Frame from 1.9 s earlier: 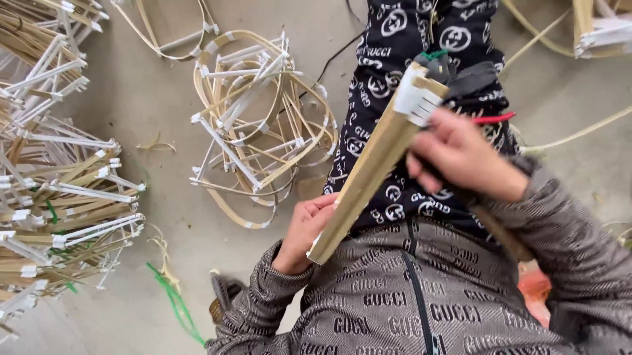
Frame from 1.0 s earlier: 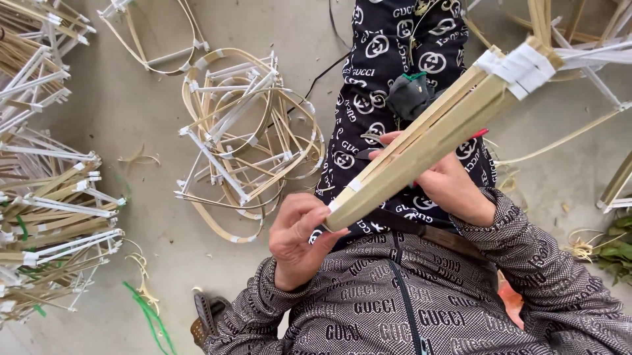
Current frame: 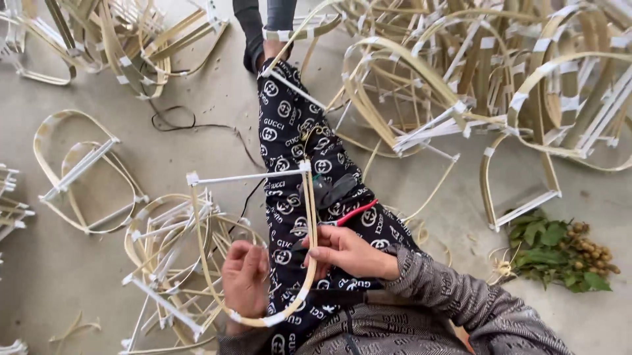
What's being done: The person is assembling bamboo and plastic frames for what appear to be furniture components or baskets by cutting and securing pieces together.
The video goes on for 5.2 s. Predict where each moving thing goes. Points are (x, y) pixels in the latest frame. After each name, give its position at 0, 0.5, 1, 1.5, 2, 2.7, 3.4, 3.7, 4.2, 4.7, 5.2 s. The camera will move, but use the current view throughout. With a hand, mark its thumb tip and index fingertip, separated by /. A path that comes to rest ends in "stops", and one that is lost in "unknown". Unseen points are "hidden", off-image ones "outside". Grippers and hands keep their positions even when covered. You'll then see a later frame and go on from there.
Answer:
U-shaped bamboo frame with white crossbar: hidden (201, 250) (200, 265) (244, 242) (323, 186) (295, 279) (249, 289) (345, 268) (376, 293) (370, 311) (371, 293)
knife with wooden handle: (377, 301) (377, 301) (377, 301) (377, 301) (377, 301) (377, 301) (377, 301) (377, 292) (376, 306) (383, 278) (374, 303)
left hand: (255, 255)/(254, 254) (160, 277)/(136, 269) (178, 251)/(182, 245) (211, 252)/(213, 236) (258, 276)/(270, 244) (282, 229)/(282, 194) (266, 269)/(275, 258) (278, 275)/(288, 260) (298, 280)/(315, 264) (295, 301)/(309, 283) (303, 309)/(309, 279)

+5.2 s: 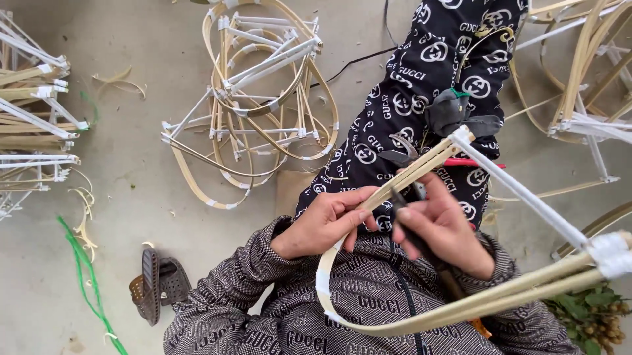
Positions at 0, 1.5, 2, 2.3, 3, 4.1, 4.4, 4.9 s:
U-shaped bamboo frame with white crossbar: (449, 247) (407, 240) (392, 168) (430, 147) (443, 169) hidden hidden hidden
U-shaped bamboo frame with white crossbar: (265, 61) (265, 61) (265, 61) (265, 61) (265, 61) (263, 46) outside (458, 132)
knife with wooden handle: (427, 248) (420, 205) (409, 216) (418, 239) stops
left hand: (366, 215)/(385, 190) (373, 196)/(389, 171) (339, 131)/(362, 116) (328, 127)/(343, 98) (396, 222)/(420, 171) (257, 73)/(251, 50) (239, 59)/(226, 28) (356, 228)/(403, 118)
right hand: (405, 213)/(401, 172) (399, 198)/(421, 164) (388, 225)/(392, 173) (501, 173)/(474, 147) (461, 153)/(456, 130) outside/(626, 136) (507, 161)/(507, 127) (493, 119)/(483, 97)

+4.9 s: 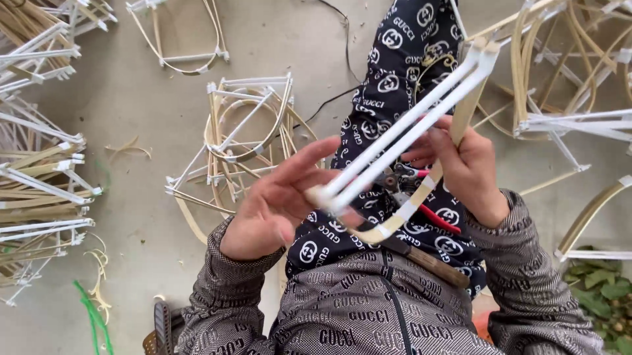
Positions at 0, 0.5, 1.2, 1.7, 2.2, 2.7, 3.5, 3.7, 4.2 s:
U-shaped bamboo frame with white crossbar: (410, 148) (389, 164) (355, 166) (352, 181) (304, 218) (332, 272) (334, 279) (330, 284) (334, 293)
red-handled pruning shears: (408, 193) (408, 193) (408, 193) (408, 193) (408, 193) (486, 180) (415, 215) (415, 218) (415, 224)
left hand: (303, 226)/(336, 142) (349, 209)/(351, 142) (294, 120)/(307, 99) (321, 128)/(325, 103) (330, 175)/(337, 145) (365, 199)/(377, 184) (372, 204)/(383, 190) (371, 210)/(386, 196) (376, 219)/(391, 202)
right hand: (432, 133)/(421, 117) (407, 158)/(386, 145) (389, 233)/(363, 228) (365, 269)/(345, 264) (411, 210)/(407, 157) (442, 188)/(470, 151) (424, 233)/(416, 180) (415, 248)/(412, 187) (418, 249)/(412, 191)

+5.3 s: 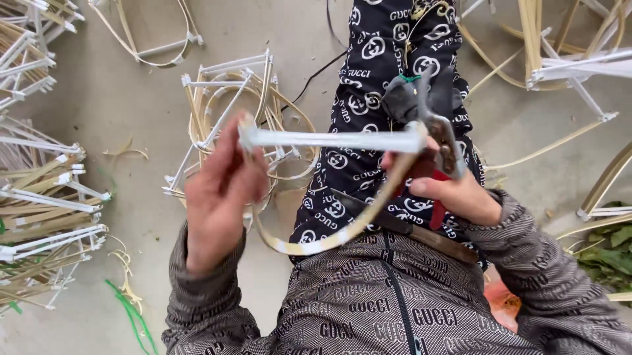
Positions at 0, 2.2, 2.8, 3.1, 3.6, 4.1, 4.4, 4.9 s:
U-shaped bamboo frame with white crossbar: (229, 104) (228, 99) (170, 100) (343, 98) (447, 139) (346, 106) (226, 150) (251, 262)
U-shaped bamboo frame with white crossbar: hidden (259, 137) (309, 110) (322, 103) stops
red-handled pruning shears: (442, 153) (380, 185) stops
left hand: (250, 165)/(239, 117) (229, 133)/(227, 129) (185, 184)/(183, 169) (252, 232)/(268, 219) (312, 247)/(325, 236) (234, 166)/(231, 132) (192, 138)/(224, 120) (215, 144)/(264, 133)
right hand: (407, 180)/(395, 148) (556, 109)/(542, 83) (369, 169)/(354, 145) (365, 150)/(366, 98) (472, 68)/(454, 85) (466, 110)/(438, 107) (388, 207)/(383, 186) (382, 239)/(366, 206)

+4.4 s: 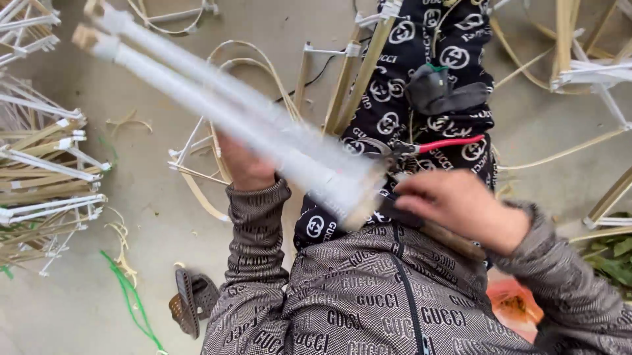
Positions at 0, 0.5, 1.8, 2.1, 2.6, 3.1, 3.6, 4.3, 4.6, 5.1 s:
U-shaped bamboo frame with white crossbar: (247, 123) (262, 240) (342, 52) (441, 111) (352, 184) (440, 216) (444, 229) (441, 246) (438, 254) (435, 254)
knife with wooden handle: (420, 224) (413, 229) (446, 214) (461, 209) (446, 229) (441, 233) (444, 234) (441, 241) (437, 246) (433, 249)
left hand: (215, 106)/(251, 91) (241, 114)/(293, 109) (287, 153)/(289, 125) (340, 206)/(352, 188) (380, 170)/(386, 154) (376, 168)/(388, 147) (378, 175)/(390, 157) (379, 184)/(391, 166) (378, 190)/(391, 172) (372, 195)/(387, 175)
right hand: (404, 202)/(402, 181) (394, 233)/(381, 199) (438, 153)/(421, 142) (434, 142)/(425, 112) (407, 168)/(392, 153) (402, 176)/(391, 151) (410, 178)/(394, 157) (412, 189)/(399, 164) (409, 195)/(395, 168) (410, 194)/(399, 164)

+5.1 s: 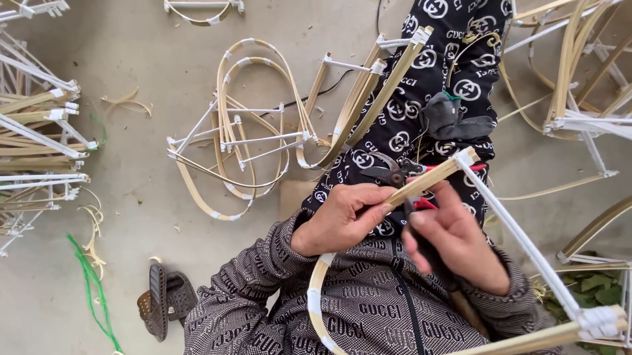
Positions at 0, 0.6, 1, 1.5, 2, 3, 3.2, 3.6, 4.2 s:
U-shaped bamboo frame with white crossbar: (444, 276) (450, 282) (451, 283) (448, 268) (445, 253) (442, 134) (461, 161) (387, 221) (384, 214)
knife with wooden handle: (444, 271) (440, 272) (441, 270) (446, 259) (442, 260) (445, 253) stops
left hand: (386, 211)/(403, 193) (386, 211)/(401, 194) (387, 210)/(401, 193) (386, 208)/(399, 192) (386, 199)/(401, 184) (371, 196)/(367, 146) (378, 211)/(405, 179) (436, 174)/(459, 139) (388, 125)/(404, 92)
right hand: (423, 214)/(413, 183) (413, 217)/(402, 191) (418, 212)/(403, 190) (421, 202)/(404, 180) (420, 198)/(410, 165) (443, 177)/(440, 150) (461, 154)/(458, 141) (408, 193)/(405, 182) (431, 199)/(430, 152)

